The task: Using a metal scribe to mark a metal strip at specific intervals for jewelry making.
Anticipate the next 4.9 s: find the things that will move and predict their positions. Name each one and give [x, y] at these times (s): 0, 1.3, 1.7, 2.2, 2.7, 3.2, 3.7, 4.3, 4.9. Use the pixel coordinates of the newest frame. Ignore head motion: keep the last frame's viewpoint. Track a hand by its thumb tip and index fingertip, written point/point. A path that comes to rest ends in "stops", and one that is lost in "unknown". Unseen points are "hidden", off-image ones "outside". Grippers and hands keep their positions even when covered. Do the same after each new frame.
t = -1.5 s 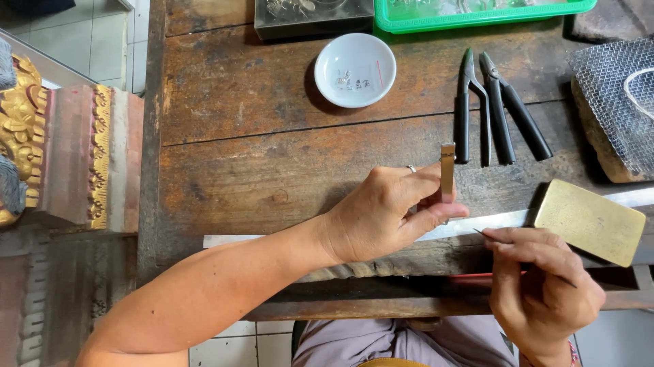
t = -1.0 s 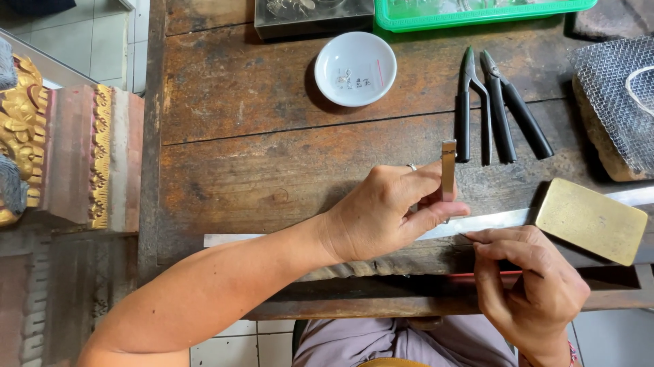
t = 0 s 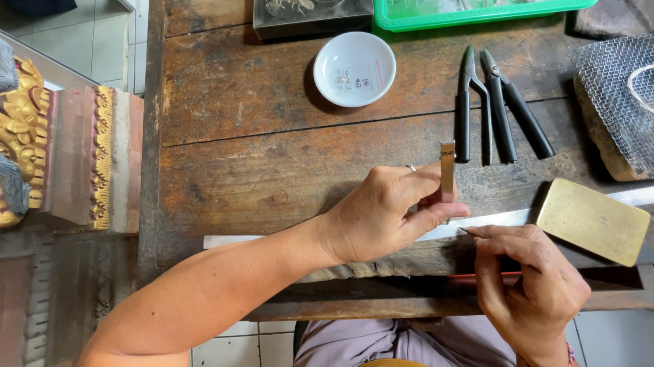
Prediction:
flat metal dividers (tweezer-like): [448, 175] [470, 177] [468, 173] [473, 174] [478, 164] [480, 168] [494, 171] [473, 170] [473, 170]
thin metal scribe: [495, 245] [490, 249] [501, 260] [488, 255] [487, 252] [484, 253] [488, 254] [481, 258] [482, 258]
left hand: [463, 213]/[443, 208] [483, 216]/[459, 215] [479, 213]/[455, 210] [481, 216]/[457, 210] [481, 205]/[456, 197] [480, 210]/[455, 200] [482, 214]/[472, 196] [475, 212]/[450, 203] [475, 212]/[451, 203]
right hand: [480, 237]/[485, 247] [477, 251]/[480, 253] [487, 257]/[499, 266] [476, 248]/[486, 264] [479, 241]/[481, 253] [480, 242]/[478, 253] [479, 244]/[481, 255] [474, 251]/[479, 260] [476, 250]/[481, 262]

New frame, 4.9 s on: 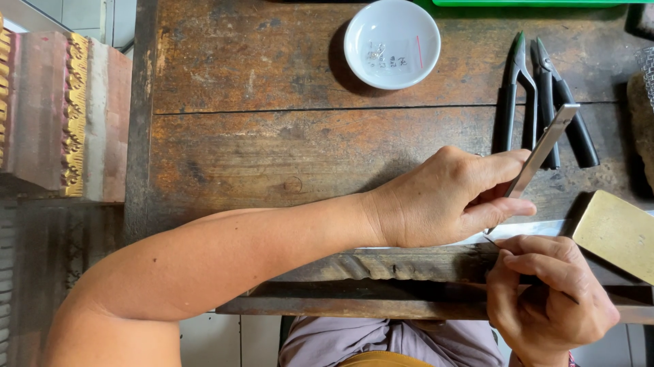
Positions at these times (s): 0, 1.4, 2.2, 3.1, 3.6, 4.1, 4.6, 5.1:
flat metal dividers (tweezer-like): [533, 165] [563, 185] [579, 212] [575, 265] [573, 260] [562, 243] [549, 228] [522, 173]
thin metal scribe: [515, 258] [523, 257] [532, 252] [563, 234] [569, 238] [563, 247] [558, 257] [552, 267]
left hand: [530, 212]/[500, 199] [532, 224]/[535, 208] [533, 238]/[546, 215] [518, 254]/[534, 245] [516, 256]/[536, 244] [535, 248]/[538, 239] [539, 247]/[541, 230] [539, 216]/[508, 214]
right hand: [507, 250]/[515, 263] [502, 254]/[518, 263] [516, 246]/[530, 256] [515, 241]/[525, 234] [515, 235]/[526, 240] [518, 239]/[530, 235] [517, 243]/[528, 251] [531, 262]/[548, 278]

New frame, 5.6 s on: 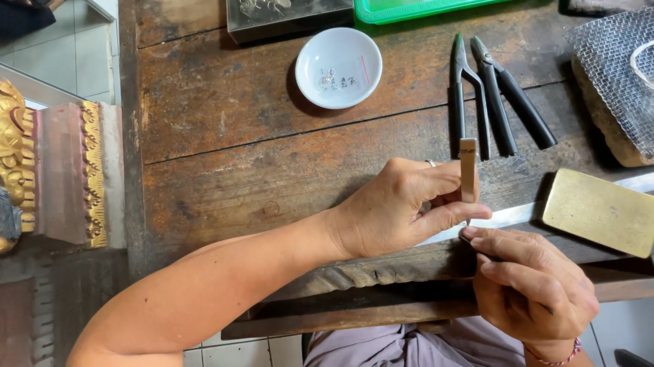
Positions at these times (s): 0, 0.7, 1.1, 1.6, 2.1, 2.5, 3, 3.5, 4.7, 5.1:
flat metal dividers (tweezer-like): [468, 178] [462, 173] [464, 173] [463, 173] [461, 174] [477, 179] [503, 157] [513, 160] [515, 169] [520, 181]
thin metal scribe: [493, 257] [496, 246] [499, 247] [498, 247] [497, 247] [497, 246] [498, 245] [497, 247] hidden hidden
left hand: [484, 214]/[468, 213] [475, 211]/[455, 209] [479, 210]/[463, 209] [482, 213]/[466, 207] [481, 213]/[466, 208] [488, 218]/[467, 214] [502, 201]/[480, 189] [507, 204]/[490, 190] [498, 203]/[492, 179] [494, 198]/[489, 174]
right hand: [480, 263]/[488, 270] [484, 241]/[495, 253] [484, 246]/[497, 255] [484, 248]/[499, 251] [481, 248]/[497, 252] [480, 246]/[496, 253] [485, 245]/[495, 252] [489, 237]/[495, 250] unknown

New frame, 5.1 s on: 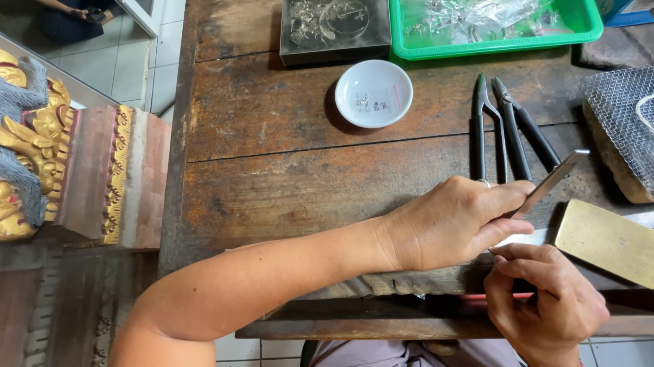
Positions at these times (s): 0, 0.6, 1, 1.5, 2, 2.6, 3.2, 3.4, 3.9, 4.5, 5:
flat metal dividers (tweezer-like): [538, 195] [537, 182] [539, 185] [533, 245] [543, 255] [542, 238] [534, 217] [526, 212] [488, 178] [493, 187] [492, 186]
thin metal scribe: hidden [514, 254] [523, 255] [554, 239] [554, 240] hidden hidden hidden [530, 255] [528, 254] [525, 251]
left hand: [513, 209]/[509, 188] [524, 219]/[523, 198] [525, 221]/[521, 203] [511, 252]/[532, 231] [510, 251]/[519, 244] [519, 246]/[527, 236] [520, 235]/[517, 226] [522, 234]/[517, 219] [511, 214]/[499, 218] [510, 220]/[506, 220] [511, 220]/[505, 220]

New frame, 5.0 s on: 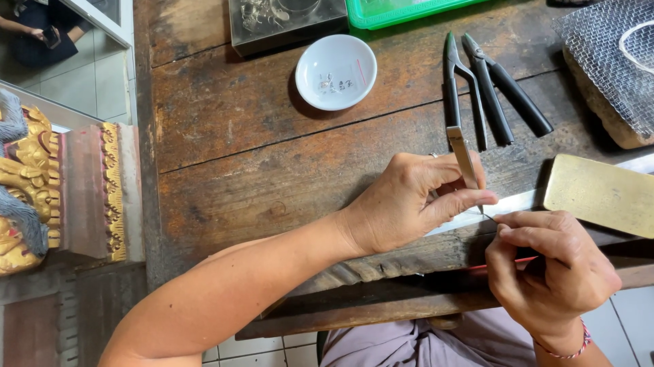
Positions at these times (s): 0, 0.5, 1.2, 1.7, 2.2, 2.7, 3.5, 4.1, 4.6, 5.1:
flat metal dividers (tweezer-like): [466, 167] [465, 166] [502, 170] [502, 158] [490, 152] [489, 153] [490, 155] [490, 149] [487, 150] [485, 152]
thin metal scribe: [512, 229] [512, 229] [517, 233] [528, 241] [516, 238] [509, 239] [511, 242] [517, 243] [524, 244] [517, 242]
left hand: [488, 201]/[484, 201] [489, 200]/[486, 200] [515, 203]/[490, 203] [514, 198]/[472, 201] [502, 193]/[467, 189] [502, 193]/[468, 188] [505, 195]/[472, 192] [501, 191]/[471, 189] [498, 192]/[469, 190] [495, 191]/[468, 190]
right hand: [498, 226]/[507, 234] [498, 226]/[509, 235] [502, 228]/[513, 236] [519, 241]/[538, 251] [509, 235]/[521, 247] [498, 233]/[505, 243] [499, 236]/[505, 245] [509, 237]/[522, 253] [508, 235]/[523, 250] [504, 233]/[516, 246]

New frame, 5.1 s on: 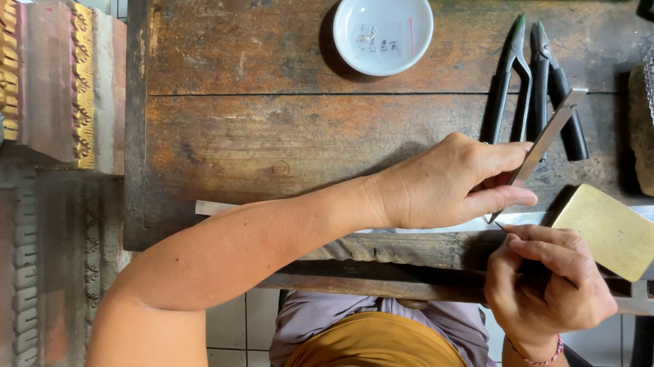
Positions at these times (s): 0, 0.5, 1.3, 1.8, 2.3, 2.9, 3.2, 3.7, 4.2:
flat metal dividers (tweezer-like): [535, 153] [541, 152] [559, 176] [551, 178] [564, 181] [562, 233] [553, 238] [549, 228] [556, 225]
thin metal scribe: [526, 245] [525, 254] [515, 250] [514, 250] [522, 244] hidden hidden hidden hidden
left hand: [532, 198]/[501, 188] [533, 199]/[502, 188] [526, 211]/[540, 187] [521, 212]/[527, 191] [519, 214]/[540, 188] [551, 237]/[539, 230] [549, 238]/[534, 230] [546, 234]/[534, 228] [559, 236]/[538, 227]
right hand: [515, 233]/[523, 249] [508, 241]/[524, 256] [502, 232]/[505, 245] [490, 240]/[504, 248] [497, 236]/[512, 246] [523, 227]/[532, 221] [525, 222]/[529, 223] [529, 224]/[533, 226] [530, 227]/[538, 232]

